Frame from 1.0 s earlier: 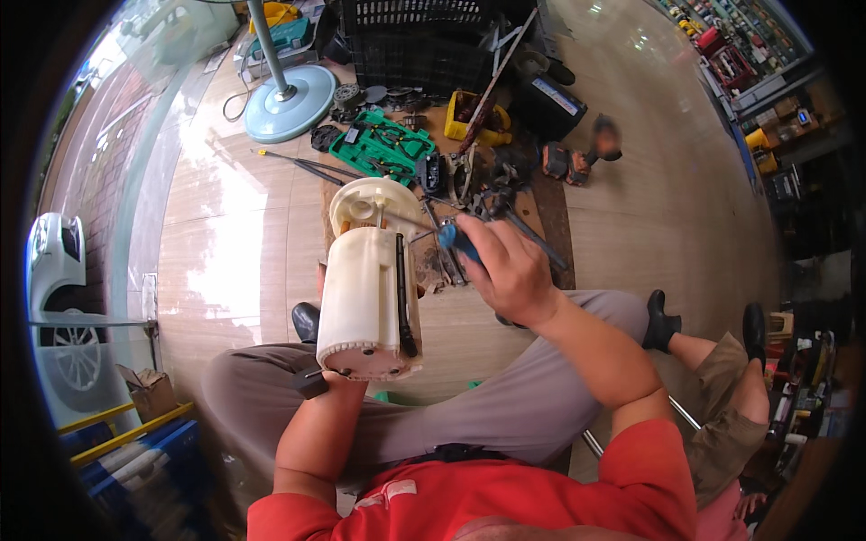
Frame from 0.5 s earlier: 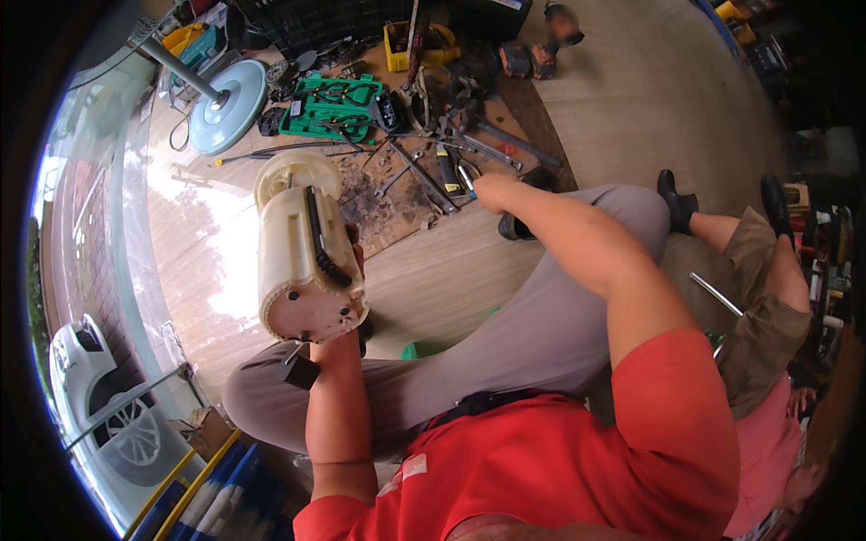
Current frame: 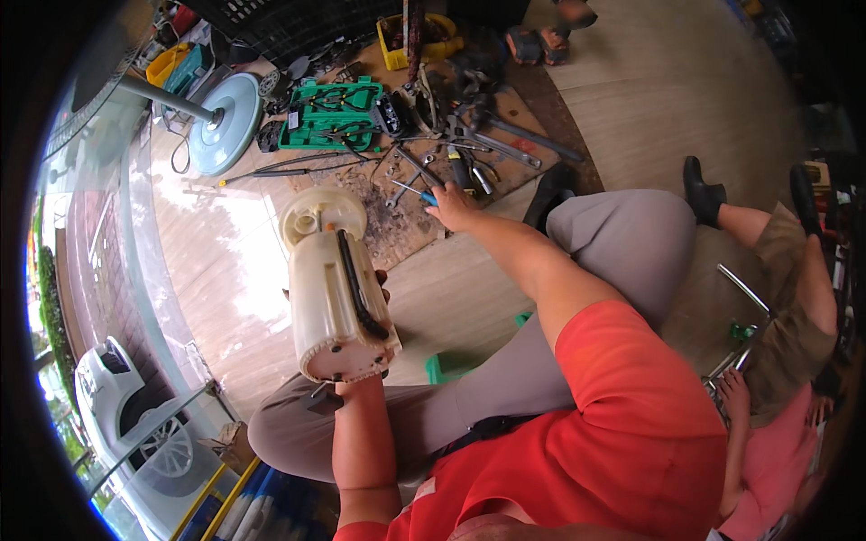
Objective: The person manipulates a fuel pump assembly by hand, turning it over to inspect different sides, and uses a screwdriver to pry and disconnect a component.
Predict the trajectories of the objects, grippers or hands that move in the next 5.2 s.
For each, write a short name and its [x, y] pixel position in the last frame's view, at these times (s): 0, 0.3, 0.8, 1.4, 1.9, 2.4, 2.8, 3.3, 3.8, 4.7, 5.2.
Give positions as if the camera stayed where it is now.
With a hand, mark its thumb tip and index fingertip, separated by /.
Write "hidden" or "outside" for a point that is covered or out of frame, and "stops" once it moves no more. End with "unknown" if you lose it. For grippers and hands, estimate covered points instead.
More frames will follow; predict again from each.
white plastic fuel pump assembly: [338, 291] [348, 301] [326, 280] [355, 285] [365, 283] [386, 288] [402, 266] [398, 270] [397, 282] [409, 283] [408, 275]
blue-handled screwdriver: [417, 193] [423, 214] [423, 214] [423, 214] [423, 214] hidden hidden hidden hidden hidden hidden
long dark metal bar: [426, 172] [420, 173] [358, 131] [391, 236] [372, 193] [383, 165] [398, 183] [396, 194] [383, 205] [387, 191] [386, 178]
left hand: [304, 307]/[336, 269] [295, 304]/[360, 268] [274, 299]/[314, 253] [298, 286]/[347, 245] [303, 284]/[350, 244] [328, 291]/[368, 249] [368, 269]/[366, 235] [354, 258]/[368, 236] [349, 268]/[370, 239] [361, 261]/[387, 246] [368, 265]/[379, 233]
right hand: [432, 205]/[440, 191] [441, 189]/[442, 187] [396, 157]/[402, 148] [429, 213]/[432, 203] [429, 204]/[435, 192] [420, 206]/[433, 195] [419, 253]/[432, 236] [417, 252]/[419, 240] [430, 224]/[436, 211] [448, 207]/[446, 196] [436, 211]/[445, 205]

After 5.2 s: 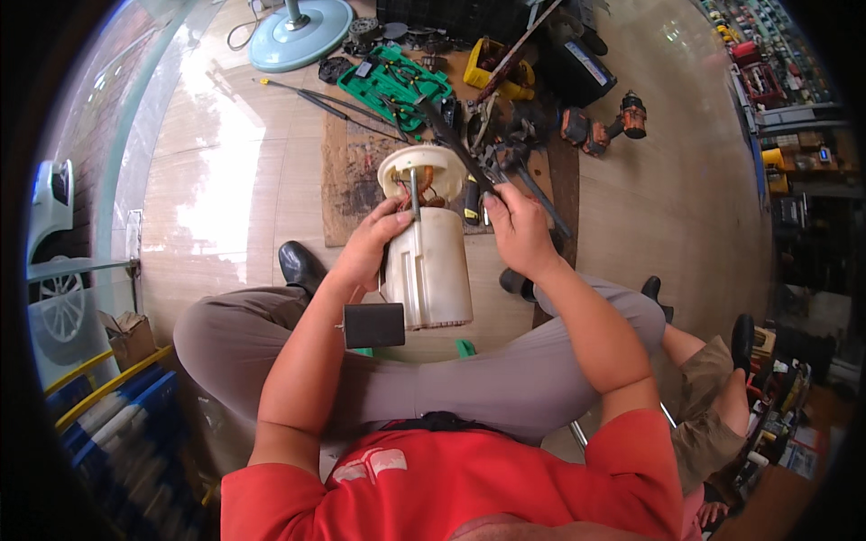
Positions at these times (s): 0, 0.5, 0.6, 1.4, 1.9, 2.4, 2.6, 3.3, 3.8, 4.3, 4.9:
white plastic fuel pump assembly: [425, 243] [424, 238] [427, 238] [433, 241] [436, 237] [448, 230] [448, 229] [443, 260] stops
long dark metal bar: [463, 156] [458, 168] [460, 168] [463, 169] [453, 117] [457, 143] [462, 150] [478, 173] [459, 176] [469, 174] [473, 177]
left hand: [404, 214]/[415, 198] [392, 187]/[425, 197] [393, 186]/[427, 197] [389, 190]/[426, 199] [411, 206]/[422, 194] [453, 264]/[456, 236] [456, 264]/[458, 234] [448, 244]/[442, 228] [410, 198]/[425, 210] [405, 209]/[428, 214] [409, 207]/[431, 204]
right hand: [486, 203]/[491, 203] [459, 215]/[467, 226] [460, 214]/[468, 226] [465, 209]/[474, 229] [470, 215]/[464, 215] [464, 232]/[460, 196] unknown

